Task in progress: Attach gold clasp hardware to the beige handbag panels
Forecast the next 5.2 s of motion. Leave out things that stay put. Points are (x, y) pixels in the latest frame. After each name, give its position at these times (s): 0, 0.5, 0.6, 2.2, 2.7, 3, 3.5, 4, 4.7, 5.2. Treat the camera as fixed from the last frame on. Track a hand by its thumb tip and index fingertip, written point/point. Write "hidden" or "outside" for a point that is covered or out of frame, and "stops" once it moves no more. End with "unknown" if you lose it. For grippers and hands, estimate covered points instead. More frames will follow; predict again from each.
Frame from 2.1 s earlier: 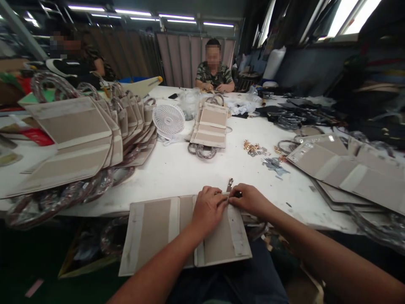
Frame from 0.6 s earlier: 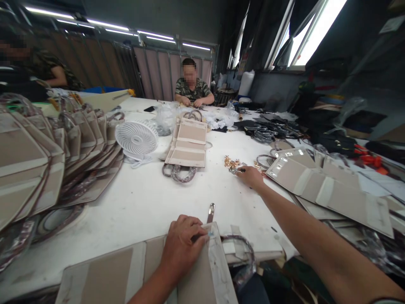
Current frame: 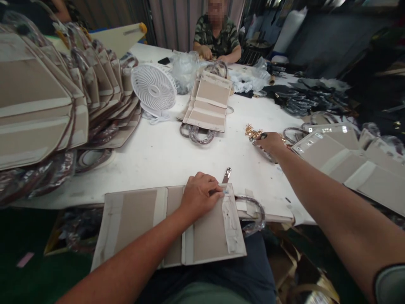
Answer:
dark-handled metal hand tool: (261, 138) (238, 203) (238, 203) (237, 179) (234, 183) (220, 181) (229, 188) (238, 185) (233, 201) (238, 204)
left hand: (220, 193)/(222, 193) (222, 194)/(221, 194) (222, 194)/(221, 194) (222, 193)/(222, 191) (219, 189)/(209, 193) unknown
right hand: (256, 143)/(257, 140) (230, 216)/(227, 215) (230, 214)/(227, 214) (232, 165)/(234, 182) (223, 166)/(229, 186) (201, 177)/(216, 195) (224, 171)/(230, 191) (233, 170)/(237, 190) (228, 208)/(227, 205) (232, 210)/(229, 210)

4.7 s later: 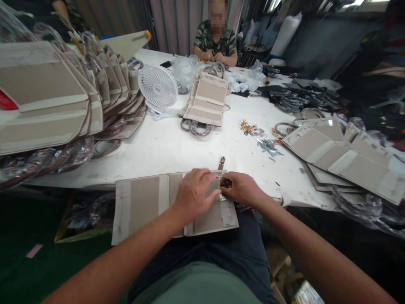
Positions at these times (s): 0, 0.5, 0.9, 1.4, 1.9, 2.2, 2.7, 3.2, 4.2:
left hand: (218, 193)/(217, 178) (227, 232)/(227, 202) (225, 230)/(227, 202) (221, 226)/(225, 201) stops
right hand: (221, 188)/(221, 186) (225, 189)/(223, 189) (228, 190)/(225, 193) (229, 191)/(225, 193) (231, 191)/(226, 193) (230, 191)/(226, 192) (230, 191)/(226, 187) (230, 188)/(229, 188) (228, 165)/(233, 180)

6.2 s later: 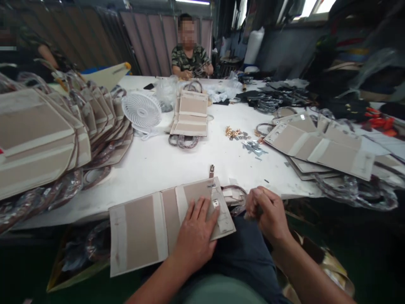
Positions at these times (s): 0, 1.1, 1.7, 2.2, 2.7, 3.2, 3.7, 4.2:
beige and brown handbag panel: (171, 223) (213, 277) (217, 238) (199, 222) (246, 248) (254, 223) (243, 210) (241, 209)
dark-handled metal hand tool: (254, 209) hidden hidden hidden hidden hidden (217, 169) (217, 190)
square metal backing plate: (216, 203) hidden hidden hidden (209, 164) (206, 209) (208, 206) (208, 206)
left hand: (216, 237)/(219, 209) (164, 253)/(189, 227) (183, 223)/(194, 210) (169, 218)/(192, 200) (136, 231)/(90, 172) (200, 226)/(202, 213) (203, 212)/(208, 215) (204, 208)/(209, 210)
right hand: (251, 191)/(253, 208) (265, 236)/(275, 180) (270, 186)/(251, 175) (204, 254)/(218, 208) (271, 201)/(259, 158) (218, 198)/(205, 190) (212, 177)/(211, 175) (227, 166)/(231, 181)

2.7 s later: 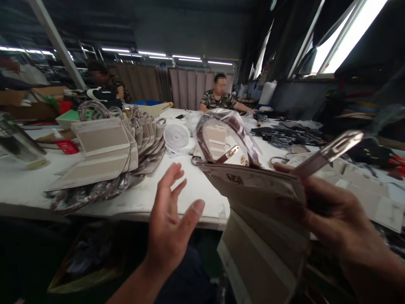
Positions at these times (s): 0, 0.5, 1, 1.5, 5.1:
beige and brown handbag panel: (263, 228) (268, 239) (257, 230) (256, 229) hidden
dark-handled metal hand tool: hidden hidden (235, 188) (235, 206) hidden
square metal backing plate: (235, 178) (222, 223) (222, 224) (223, 224) hidden
left hand: (201, 202)/(181, 168) (219, 232)/(219, 225) (220, 225)/(223, 231) (221, 221)/(224, 226) unknown
right hand: (279, 200)/(272, 174) (237, 210)/(225, 203) (230, 195)/(229, 193) (245, 186)/(247, 200) unknown

